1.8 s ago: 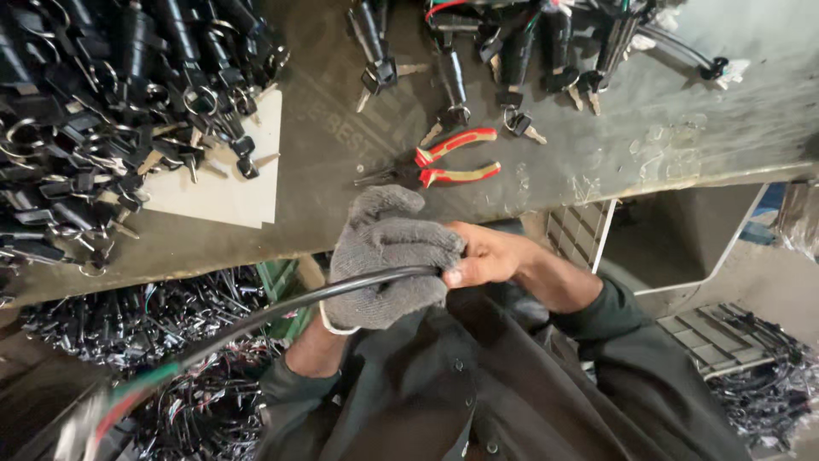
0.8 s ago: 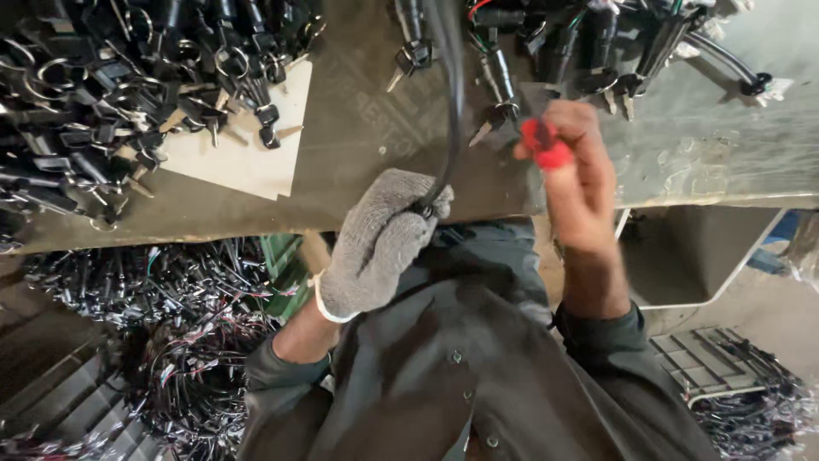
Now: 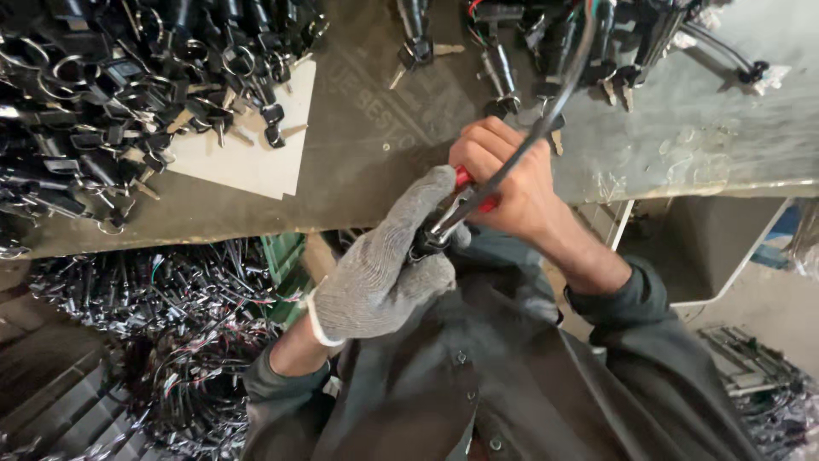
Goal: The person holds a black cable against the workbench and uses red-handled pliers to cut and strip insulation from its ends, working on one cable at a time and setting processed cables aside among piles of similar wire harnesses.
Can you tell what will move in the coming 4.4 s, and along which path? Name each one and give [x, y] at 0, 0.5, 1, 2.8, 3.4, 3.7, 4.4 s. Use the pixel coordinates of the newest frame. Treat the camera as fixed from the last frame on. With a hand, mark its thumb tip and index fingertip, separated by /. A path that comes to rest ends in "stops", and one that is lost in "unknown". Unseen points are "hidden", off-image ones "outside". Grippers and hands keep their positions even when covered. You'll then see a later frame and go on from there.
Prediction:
red-handled pliers: [466, 199] [461, 209] [469, 198] [467, 118] stops
black cable with ignition switch: [527, 141] [485, 128] [499, 109] hidden hidden hidden hidden
black cable with ignition switch: hidden hidden hidden hidden [518, 109] [360, 342] [520, 279]
left hand: [447, 263]/[424, 167] [449, 237]/[405, 176] [431, 208]/[408, 170] [408, 154]/[364, 76] [405, 208]/[409, 208] [362, 187]/[375, 188] [505, 298]/[512, 290]
right hand: [446, 182]/[460, 163] [451, 200]/[463, 180] [472, 200]/[485, 180] unknown

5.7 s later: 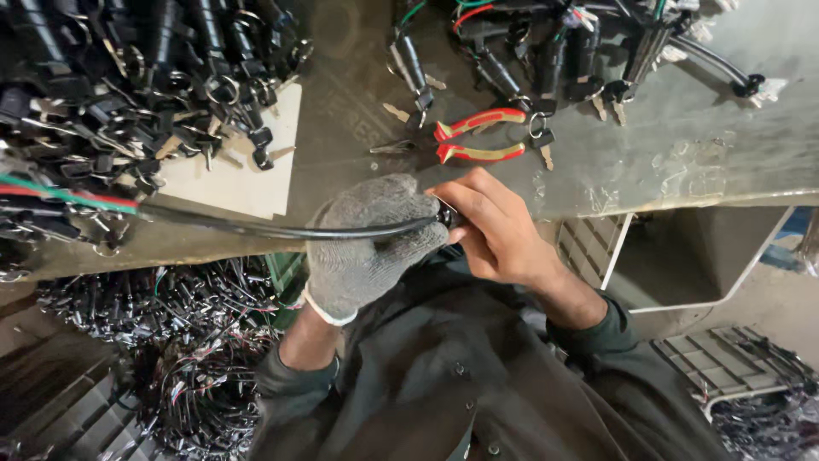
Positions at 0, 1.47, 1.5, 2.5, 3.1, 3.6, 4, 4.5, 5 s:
red-handled pliers: [452, 140] [452, 140] [452, 140] [458, 212] [461, 219] [458, 216] [457, 215] [457, 213] [473, 215]
black cable with ignition switch: [307, 233] [368, 110] [363, 101] [492, 147] [479, 137] [500, 132] [513, 188] [497, 186] [536, 164]
left hand: [439, 233]/[421, 205] [417, 199]/[425, 158] [408, 196]/[416, 156] [403, 239]/[406, 174] [439, 248]/[401, 190] [410, 217]/[401, 184] [447, 287]/[440, 206] [441, 253]/[425, 179] [427, 254]/[440, 187]
right hand: [461, 222]/[441, 190] [418, 232]/[446, 155] [420, 232]/[449, 154] [425, 200]/[460, 185] [424, 208]/[453, 188] [453, 222]/[467, 199] [430, 208]/[446, 195] [423, 214]/[454, 194] [425, 202]/[467, 189]

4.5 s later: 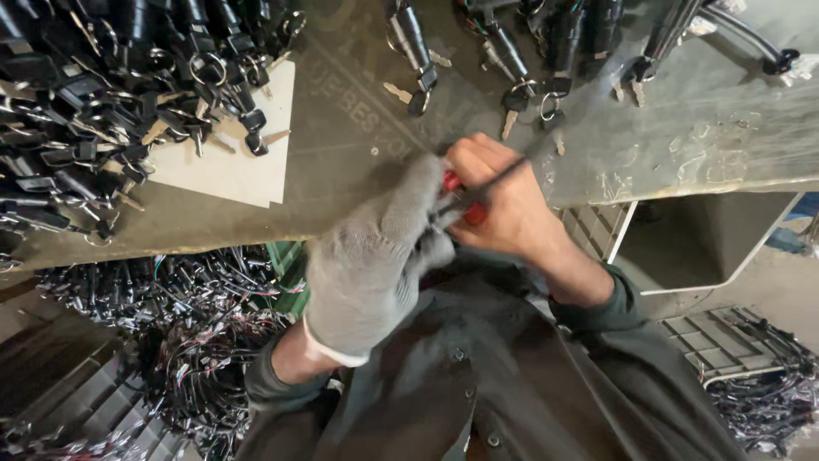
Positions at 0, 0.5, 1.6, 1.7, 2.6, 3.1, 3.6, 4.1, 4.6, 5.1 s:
red-handled pliers: [461, 200] [478, 202] [484, 155] stops
black cable with ignition switch: [505, 173] [548, 148] hidden hidden hidden hidden hidden hidden hidden hidden
black cable with ignition switch: hidden hidden outside outside [395, 226] [372, 213] [578, 308] [354, 106] [359, 197] [308, 233]
left hand: [444, 242]/[428, 166] [429, 243]/[443, 173] [377, 102]/[324, 18] [420, 173]/[399, 94] [271, 247]/[330, 201] [383, 252]/[402, 248] [533, 316]/[549, 296] [379, 170]/[399, 142] [391, 209]/[376, 174] [432, 210]/[409, 196]
right hand: [425, 200]/[457, 179] [427, 187]/[471, 173] [551, 36]/[509, 14] [525, 97]/[499, 80] [410, 233]/[426, 228] [421, 262]/[433, 219] outside/[688, 328] [444, 178]/[440, 136] [466, 211]/[448, 173] [434, 211]/[436, 169]

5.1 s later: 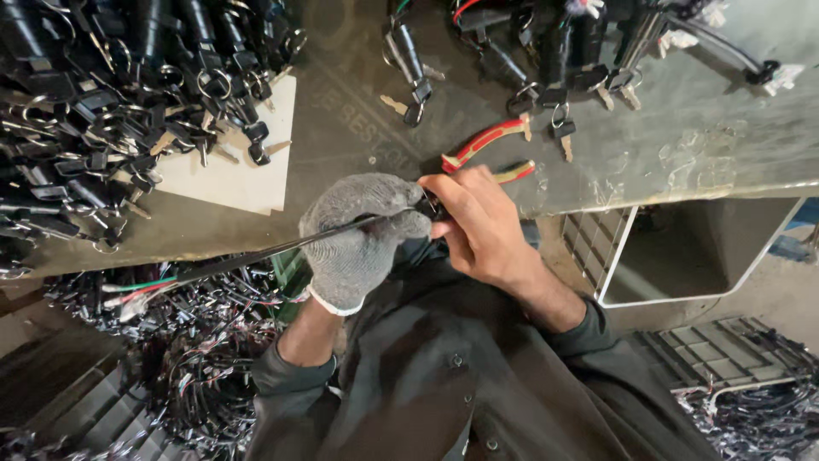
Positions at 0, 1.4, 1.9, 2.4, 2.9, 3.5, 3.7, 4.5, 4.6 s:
red-handled pliers: [463, 158] [463, 158] [463, 158] [463, 158] [463, 158] [468, 215] [459, 221] [448, 216] [450, 215]
black cable with ignition switch: [307, 239] [294, 198] [328, 232] [313, 171] [341, 100] [432, 129] [455, 131] [423, 135] [434, 129]
left hand: [427, 218]/[404, 204] [424, 218]/[392, 172] [433, 264]/[444, 214] [439, 257]/[438, 241] [387, 184]/[397, 154] [409, 243]/[427, 205] [395, 253]/[386, 192] [432, 248]/[391, 195] [419, 240]/[384, 200]
right hand: [430, 218]/[431, 178] [441, 230]/[428, 219] [445, 252]/[421, 233] [454, 262]/[418, 229] [441, 238]/[449, 158] [459, 211]/[449, 177] [424, 212]/[437, 174] [426, 211]/[449, 192] [441, 209]/[465, 198]

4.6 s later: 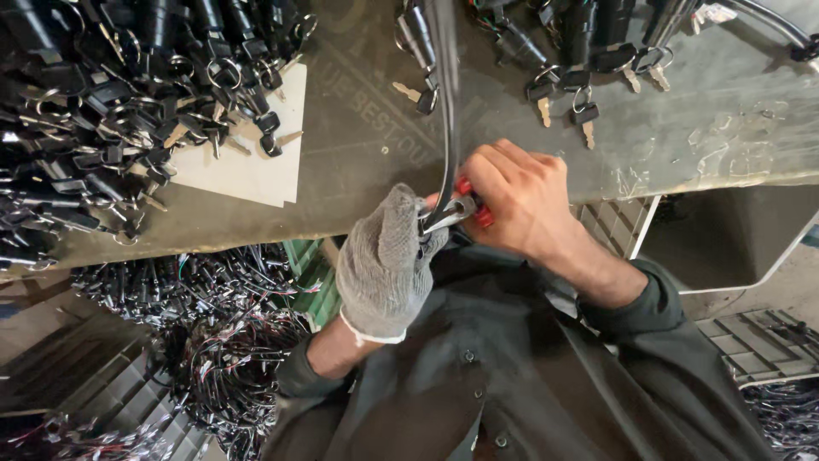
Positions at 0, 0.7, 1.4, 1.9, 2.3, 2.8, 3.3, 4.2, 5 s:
red-handled pliers: [466, 205] [474, 211] [465, 195] [473, 122] stops
black cable with ignition switch: [449, 115] [479, 118] [482, 116] hidden hidden hidden hidden hidden hidden
black cable with ignition switch: hidden hidden hidden hidden hidden [437, 156] [386, 314] [552, 274] [308, 213]
left hand: [434, 231]/[398, 190] [443, 244]/[438, 184] [441, 227]/[407, 158] [111, 48]/outside [385, 134]/[338, 64] [420, 263]/[445, 248] [432, 206]/[449, 173] [499, 272]/[501, 250] [439, 214]/[419, 190]
right hand: [456, 199]/[481, 187] [431, 193]/[466, 178] [450, 192]/[458, 163] unknown

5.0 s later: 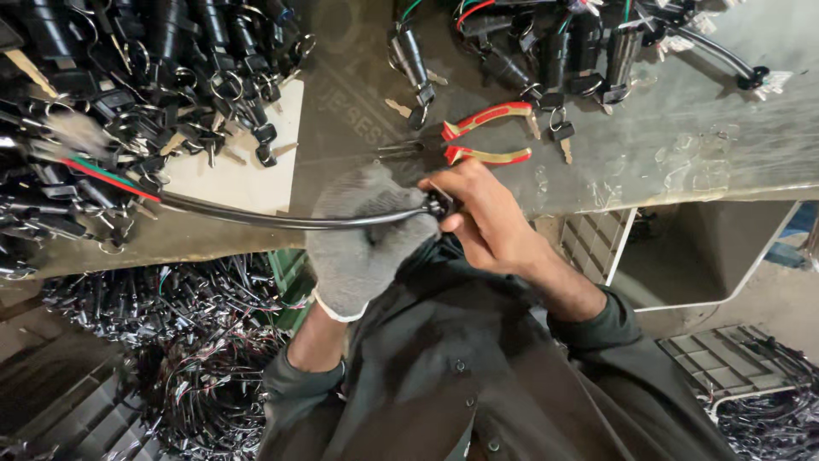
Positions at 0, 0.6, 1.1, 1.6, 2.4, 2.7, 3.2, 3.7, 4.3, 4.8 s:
red-handled pliers: [458, 140] [458, 140] [458, 140] [458, 140] [458, 140] [458, 140] [550, 154] [461, 204] [463, 213] [449, 215]
black cable with ignition switch: [301, 223] [294, 204] [280, 181] [313, 132] [370, 119] [365, 97] [479, 111] [510, 134] [496, 135] [484, 122]
left hand: [428, 225]/[409, 202] [428, 209]/[421, 191] [416, 205]/[398, 188] [415, 205]/[400, 172] [450, 228]/[456, 209] [392, 175]/[406, 146] [407, 221]/[418, 174] [415, 239]/[404, 152] [426, 228]/[396, 185] [421, 227]/[397, 171]
right hand: [439, 214]/[430, 180] [437, 214]/[431, 175] [422, 210]/[416, 178] [431, 208]/[421, 199] [453, 240]/[431, 196] [433, 225]/[454, 152] [466, 186]/[475, 155] [415, 200]/[463, 179] [444, 206]/[470, 187] [435, 211]/[456, 192]

